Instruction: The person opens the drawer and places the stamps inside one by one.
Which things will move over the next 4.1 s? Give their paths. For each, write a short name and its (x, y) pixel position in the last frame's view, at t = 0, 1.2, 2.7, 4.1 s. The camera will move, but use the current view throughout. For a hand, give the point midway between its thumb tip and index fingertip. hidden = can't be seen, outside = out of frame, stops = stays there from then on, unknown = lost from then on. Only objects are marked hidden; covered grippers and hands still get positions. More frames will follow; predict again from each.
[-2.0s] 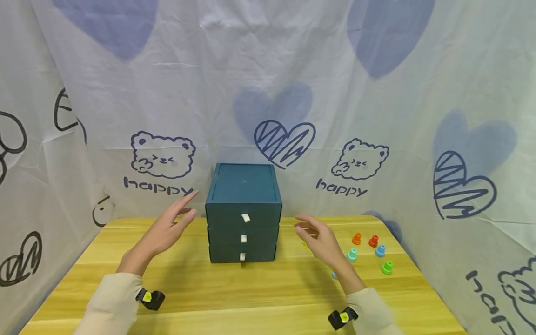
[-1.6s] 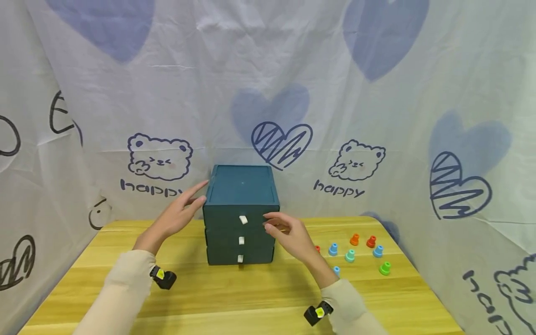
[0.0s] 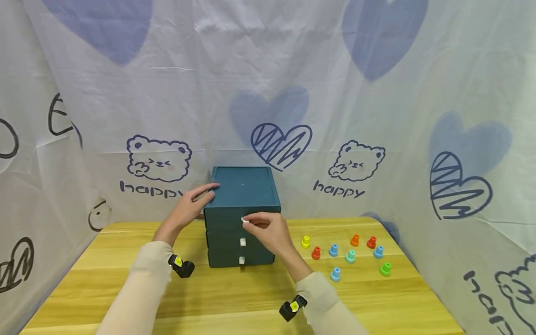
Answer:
teal drawer with white pull tab: (242, 218) (242, 229) (245, 260) (245, 261)
right hand: (243, 220) (243, 234) (247, 268) (287, 260)

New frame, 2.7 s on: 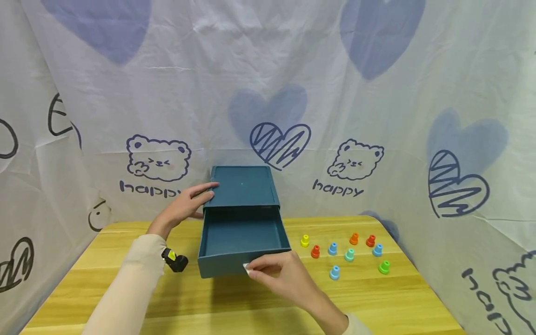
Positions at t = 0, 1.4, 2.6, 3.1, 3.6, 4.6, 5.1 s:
light blue stamp: (335, 273) (335, 273) (335, 273) (335, 273) (335, 273) (333, 275) (326, 263)
right hand: (246, 266) (286, 258) (332, 260) (333, 263) (330, 266) (328, 266) (321, 256)

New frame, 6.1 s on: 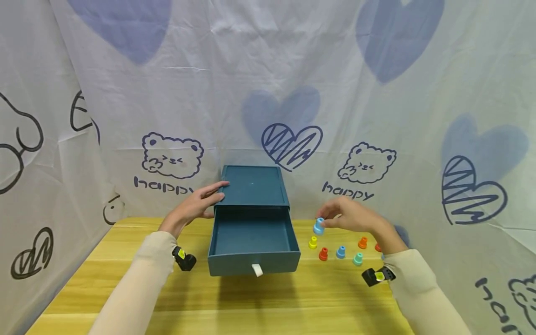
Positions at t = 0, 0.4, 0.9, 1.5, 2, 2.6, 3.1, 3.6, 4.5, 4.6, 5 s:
light blue stamp: (319, 226) (309, 219) (295, 215) (274, 218) (261, 219) (246, 220) (236, 223) (233, 229) (232, 238) stops
right hand: (314, 221) (306, 214) (292, 210) (271, 212) (258, 213) (243, 214) (234, 217) (233, 222) (243, 209) (247, 209) (262, 206)

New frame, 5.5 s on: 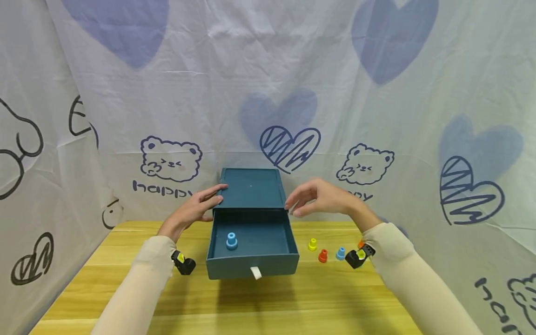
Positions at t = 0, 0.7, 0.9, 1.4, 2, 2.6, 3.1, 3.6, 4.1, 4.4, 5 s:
red stamp: (323, 256) (323, 256) (323, 256) (323, 256) (322, 257) (319, 256) (316, 248) (314, 242) (313, 235) (312, 232) (309, 224)
right hand: (287, 209) (314, 221) (319, 231) (322, 244) (319, 250) (316, 251) (313, 242) (311, 238) (310, 232) (310, 228) (307, 220)

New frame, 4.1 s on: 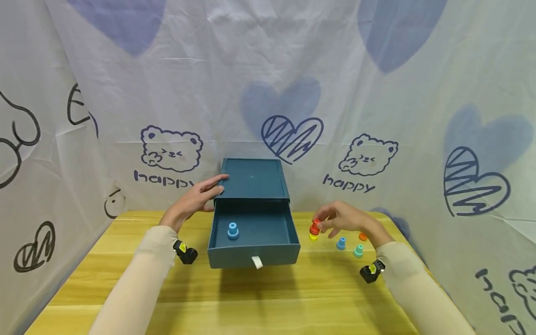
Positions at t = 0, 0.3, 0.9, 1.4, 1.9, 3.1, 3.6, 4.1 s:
red stamp: (315, 227) (314, 224) (311, 215) (299, 208) (282, 207) (256, 214) (250, 221) (252, 228)
right hand: (311, 223) (311, 220) (309, 211) (296, 204) (279, 203) (254, 210) (249, 215) (251, 215)

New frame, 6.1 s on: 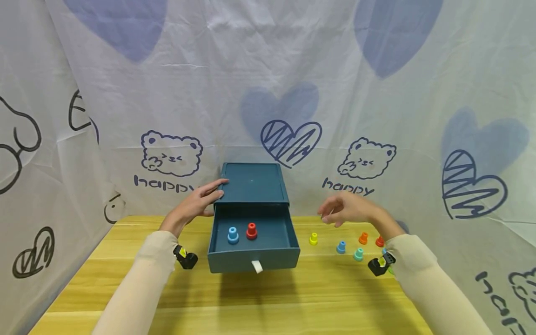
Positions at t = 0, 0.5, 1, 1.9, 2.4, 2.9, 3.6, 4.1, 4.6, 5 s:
mint green stamp: (358, 254) (358, 254) (358, 254) (359, 254) (358, 254) (357, 256) (352, 249) (346, 241) (338, 235) (332, 231)
right hand: (317, 217) (335, 230) (349, 240) (353, 249) (352, 250) (351, 251) (345, 244) (340, 236) (332, 231) (326, 228)

